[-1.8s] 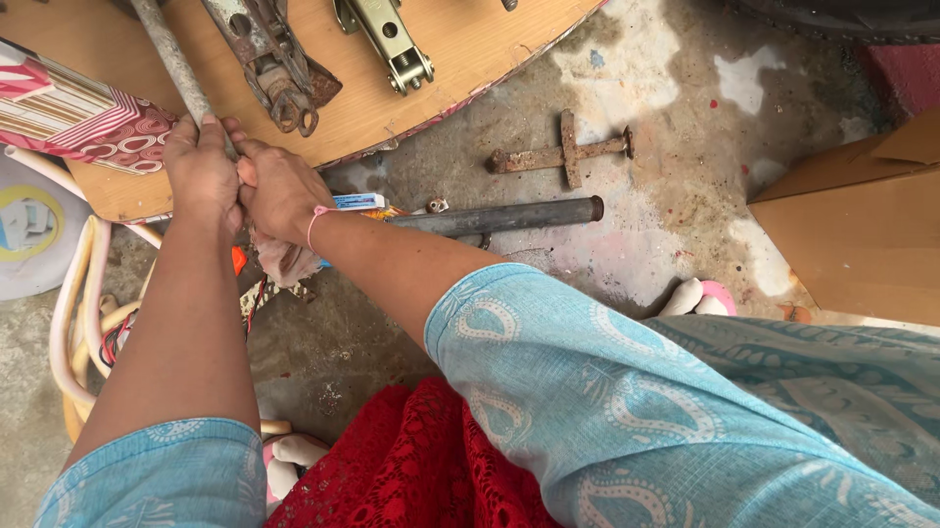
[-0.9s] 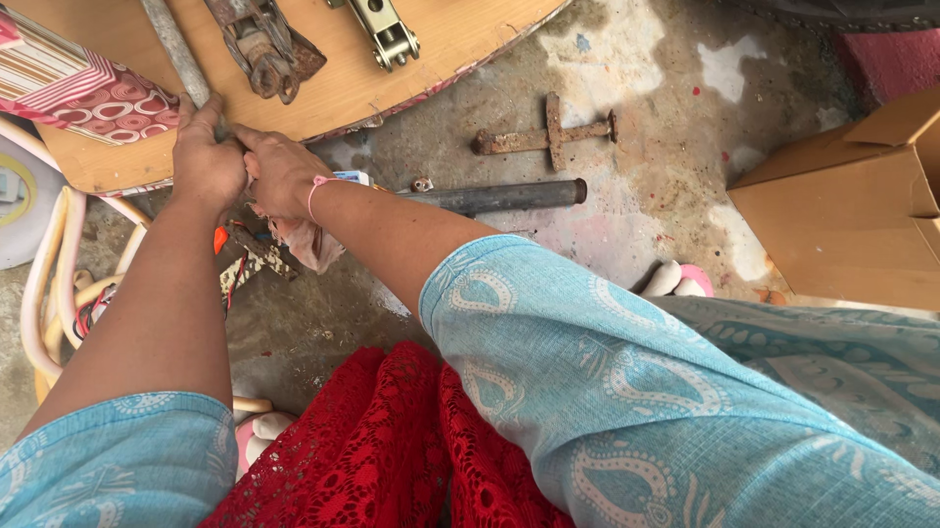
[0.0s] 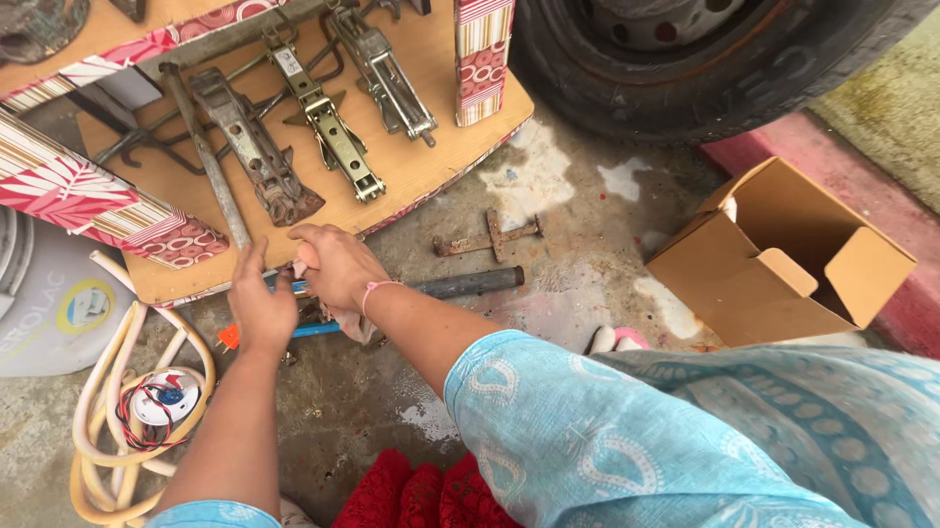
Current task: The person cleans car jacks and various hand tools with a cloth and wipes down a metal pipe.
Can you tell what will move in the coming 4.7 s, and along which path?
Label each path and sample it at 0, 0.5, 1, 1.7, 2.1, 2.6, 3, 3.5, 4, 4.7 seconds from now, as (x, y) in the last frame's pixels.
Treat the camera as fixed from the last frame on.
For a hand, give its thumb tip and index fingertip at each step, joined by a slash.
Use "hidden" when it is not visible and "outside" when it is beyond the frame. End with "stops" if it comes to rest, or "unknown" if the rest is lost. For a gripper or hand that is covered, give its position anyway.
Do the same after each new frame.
blue metal chisel: (311, 330) (311, 330) (311, 330) (350, 343) (328, 349) (333, 316) (309, 262) (297, 250) (165, 191) (158, 218)
pink cloth rag: (341, 311) (403, 351) (351, 363) (368, 363) (373, 361) (386, 298) (341, 260) (310, 198) (332, 207) (321, 327)
left hand: (283, 273)/(263, 237) (323, 334)/(323, 303) (328, 362)/(328, 328) (348, 362)/(350, 334) (345, 349)/(349, 332) (344, 323)/(329, 311) (301, 229)/(308, 231) (239, 183)/(287, 197) (80, 176)/(173, 138) outside/(74, 169)
right hand: (315, 277)/(296, 233) (372, 316)/(369, 282) (362, 381)/(360, 335) (385, 374)/(382, 348) (390, 372)/(384, 346) (376, 303)/(398, 279) (326, 211)/(315, 205) (336, 141)/(328, 150) (202, 208)/(196, 173) (281, 200)/(259, 235)

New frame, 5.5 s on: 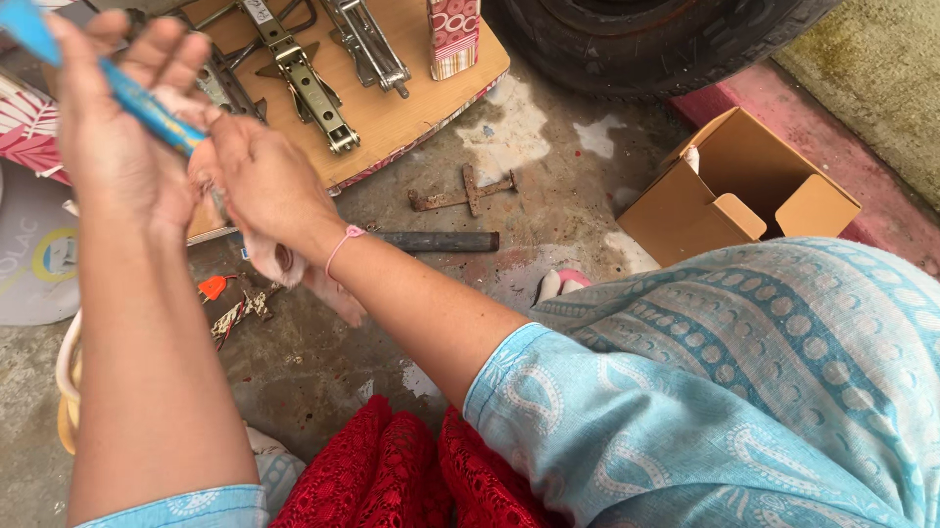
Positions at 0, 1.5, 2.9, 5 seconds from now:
blue metal chisel: (135, 101) (138, 65) (176, 101) hidden
pink cloth rag: (264, 242) (179, 132) (291, 188) (113, 32)
left hand: (49, 43)/(115, 41) (66, 20)/(121, 37) (45, 25)/(105, 61) outside
right hand: (215, 117)/(216, 162) (196, 132)/(209, 78) (307, 107)/(281, 129) outside

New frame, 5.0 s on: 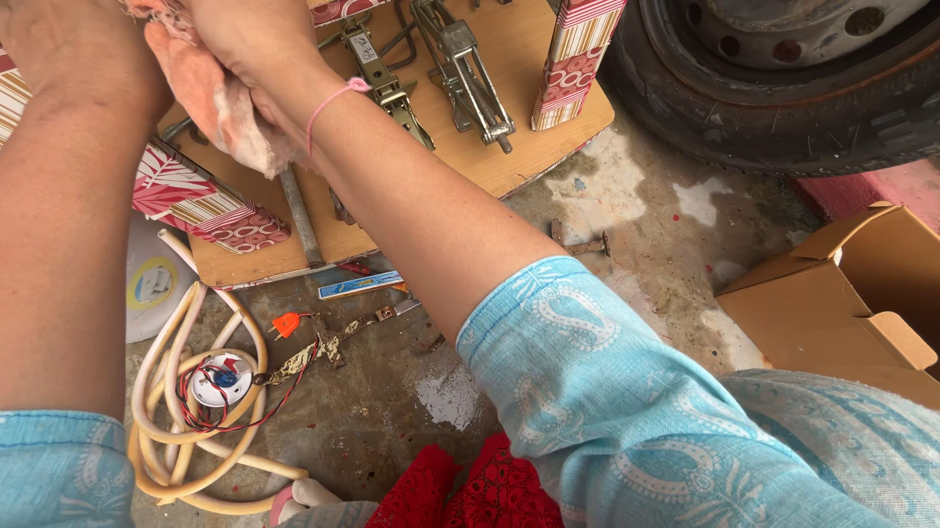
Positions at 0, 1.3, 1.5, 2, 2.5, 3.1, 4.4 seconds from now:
pink cloth rag: (213, 91) (329, 105) (331, 104) (328, 99) (343, 105) (364, 159) hidden
left hand: (154, 26)/(121, 19) (184, 45)/(164, 26) (195, 46)/(178, 25) (167, 47)/outside (181, 37)/outside (224, 92)/outside (324, 264)/(284, 193)
right hand: outside/(199, 26) (185, 15)/(186, 9) (190, 8)/(188, 5) outside (200, 16)/(190, 4) (239, 92)/(209, 21) (363, 276)/(306, 220)

